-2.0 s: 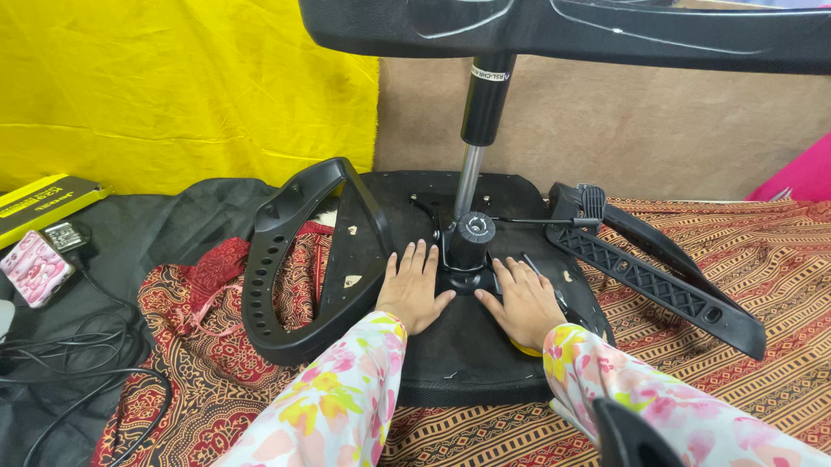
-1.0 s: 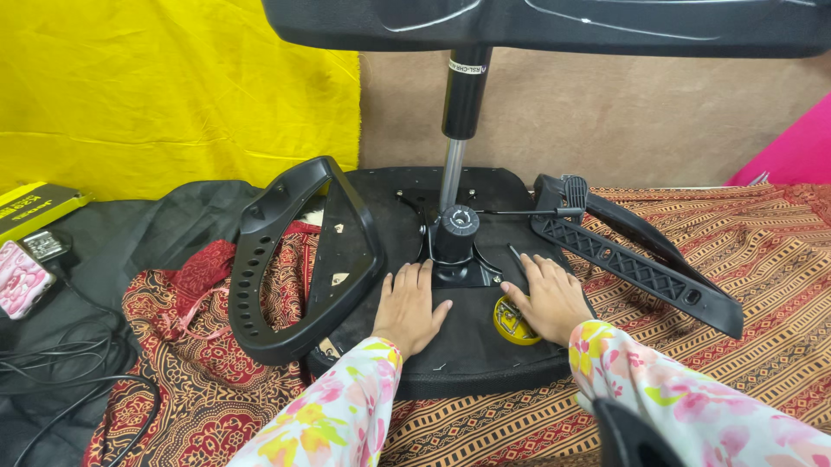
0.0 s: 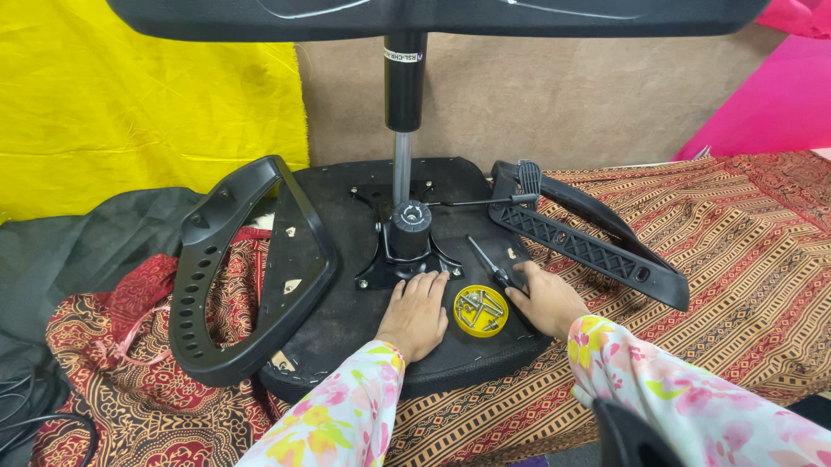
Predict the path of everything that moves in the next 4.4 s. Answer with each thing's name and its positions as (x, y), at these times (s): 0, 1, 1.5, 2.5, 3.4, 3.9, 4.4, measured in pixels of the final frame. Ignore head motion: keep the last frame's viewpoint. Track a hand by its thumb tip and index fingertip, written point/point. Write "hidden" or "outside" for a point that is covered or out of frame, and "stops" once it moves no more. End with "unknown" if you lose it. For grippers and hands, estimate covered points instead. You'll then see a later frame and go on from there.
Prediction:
black-handled screwdriver: (501, 276) (491, 215) (480, 223) (478, 223) (472, 227) (477, 227) (486, 227)
right hand: (508, 291)/(522, 269) (495, 192)/(519, 160) (479, 204)/(495, 171) (478, 188)/(491, 176) (464, 200)/(475, 187) (468, 194)/(493, 189) (483, 213)/(501, 195)

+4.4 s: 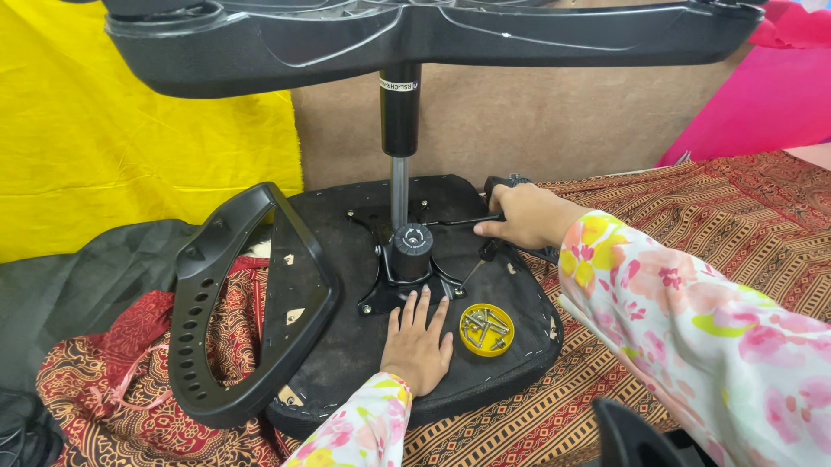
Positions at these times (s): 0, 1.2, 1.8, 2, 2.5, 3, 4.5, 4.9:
black-handled screwdriver: (491, 248) (484, 245) (480, 248) (476, 252) (478, 248) (473, 249) (477, 248) (483, 251)
right hand: (483, 231)/(500, 212) (472, 214)/(493, 209) (471, 229)/(485, 221) (478, 251)/(472, 225) (478, 241)/(474, 218) (473, 242)/(462, 217) (463, 228)/(471, 220) (473, 232)/(485, 217)

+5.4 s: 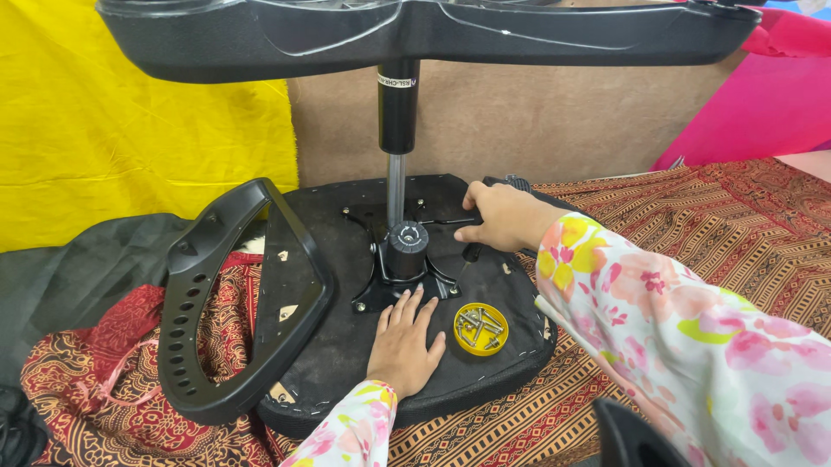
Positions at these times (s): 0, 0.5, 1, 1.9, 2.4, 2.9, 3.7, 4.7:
right hand: (464, 234)/(472, 209) (475, 230)/(476, 202) (467, 228)/(476, 200) (476, 244)/(464, 222) (469, 248)/(457, 227) (450, 225)/(458, 218) (462, 246)/(454, 219) (476, 241)/(465, 222)

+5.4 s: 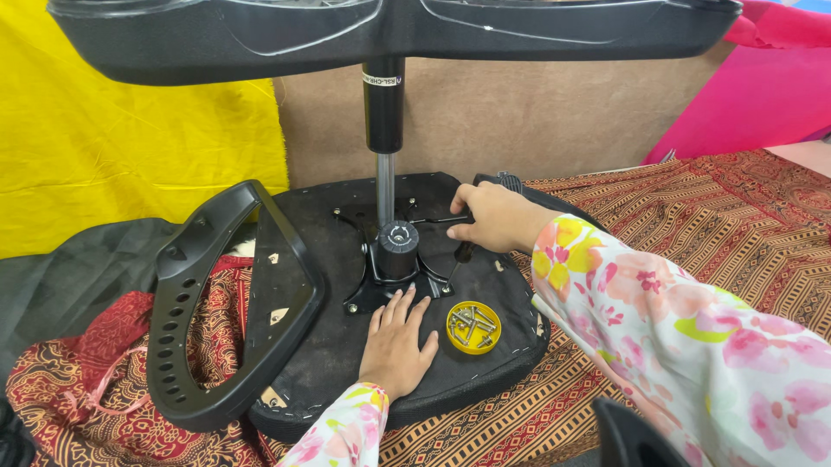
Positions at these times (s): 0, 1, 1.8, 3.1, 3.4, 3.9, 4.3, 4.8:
left hand: (435, 334)/(424, 296) (435, 334)/(423, 296) (435, 335)/(424, 298) (429, 329)/(425, 300) (425, 324)/(423, 299) (423, 321)/(422, 297) stops
right hand: (454, 232)/(459, 209) (463, 234)/(457, 215) (445, 237)/(447, 213) (439, 220)/(456, 214) (451, 233)/(444, 211) (450, 231)/(443, 216) (452, 223)/(450, 213) (448, 218)/(455, 210)

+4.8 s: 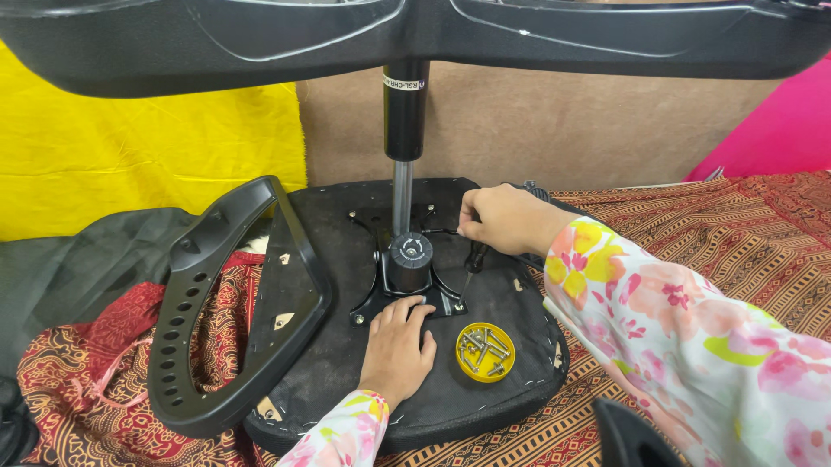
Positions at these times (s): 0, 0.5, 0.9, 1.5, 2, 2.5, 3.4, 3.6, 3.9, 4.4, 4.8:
right hand: (462, 233)/(470, 224) (438, 228)/(454, 215) (448, 235)/(441, 218) (454, 244)/(429, 222) (467, 230)/(450, 221) (474, 238)/(472, 228) (466, 251)/(472, 216) (465, 234)/(474, 222) (461, 249)/(466, 218) (467, 248)/(468, 224) (481, 256)/(478, 236)

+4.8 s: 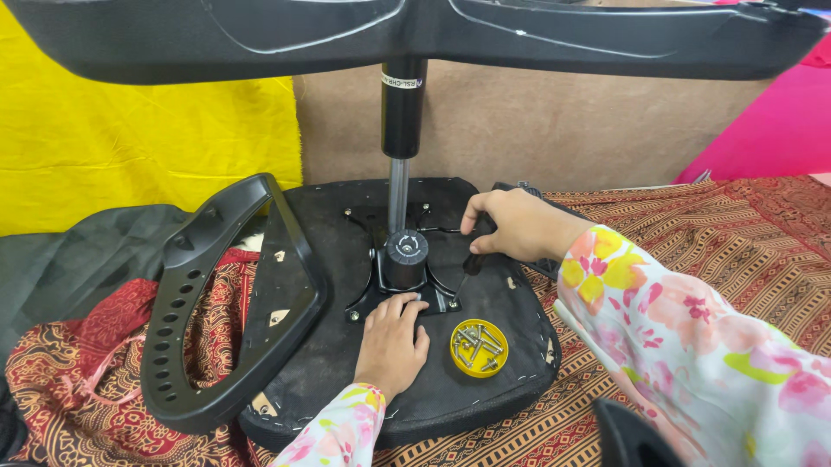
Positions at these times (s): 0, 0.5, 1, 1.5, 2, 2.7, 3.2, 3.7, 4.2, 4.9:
left hand: (422, 330)/(423, 305) (423, 329)/(423, 304) (422, 330)/(423, 304) (426, 340)/(422, 302) (423, 344)/(422, 304) (409, 339)/(413, 310) (412, 347)/(410, 309) stops
right hand: (476, 251)/(472, 231) (467, 244)/(465, 231) (474, 241)/(478, 230) (454, 233)/(472, 230) (439, 243)/(456, 220) (469, 241)/(469, 226) (474, 254)/(471, 233) (475, 260)/(474, 241) (482, 263)/(481, 242) (475, 266)/(466, 241)

